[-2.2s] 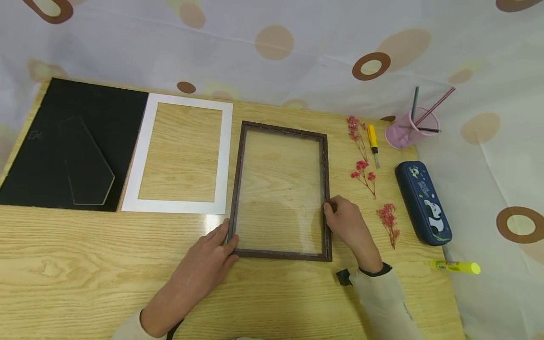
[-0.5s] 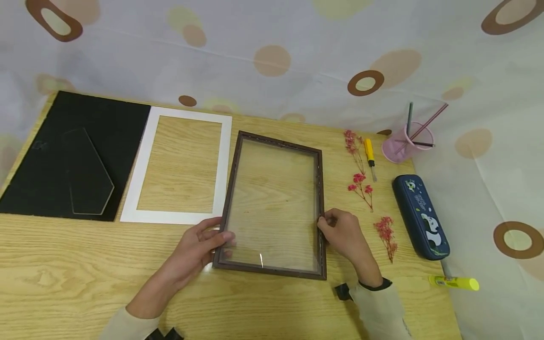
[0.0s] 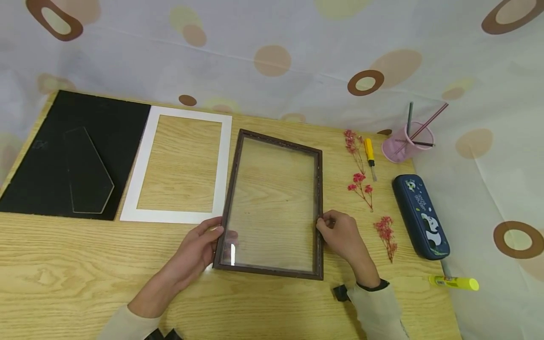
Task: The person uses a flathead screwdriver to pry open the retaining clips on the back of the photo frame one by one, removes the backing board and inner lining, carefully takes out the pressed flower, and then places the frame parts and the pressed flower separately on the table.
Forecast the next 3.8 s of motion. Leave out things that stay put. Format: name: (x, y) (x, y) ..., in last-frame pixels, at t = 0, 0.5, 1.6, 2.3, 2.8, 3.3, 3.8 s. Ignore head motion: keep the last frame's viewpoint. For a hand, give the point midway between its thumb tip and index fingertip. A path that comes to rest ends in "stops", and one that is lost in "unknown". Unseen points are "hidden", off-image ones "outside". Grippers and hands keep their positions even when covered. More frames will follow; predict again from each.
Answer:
clear plastic pane: (273, 203) (273, 202) (276, 202) (276, 200) (269, 198) (252, 197) (232, 201)
left hand: (234, 222) (234, 224) (241, 228) (247, 228) (240, 228) (225, 226) (200, 232)

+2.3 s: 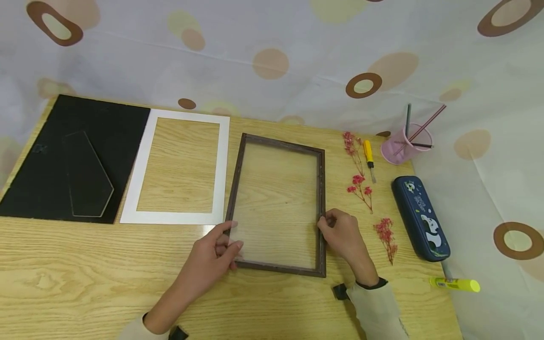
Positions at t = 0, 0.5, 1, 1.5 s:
clear plastic pane: (275, 202) (269, 201) (251, 200) (232, 203)
left hand: (247, 230) (239, 231) (224, 229) (199, 234)

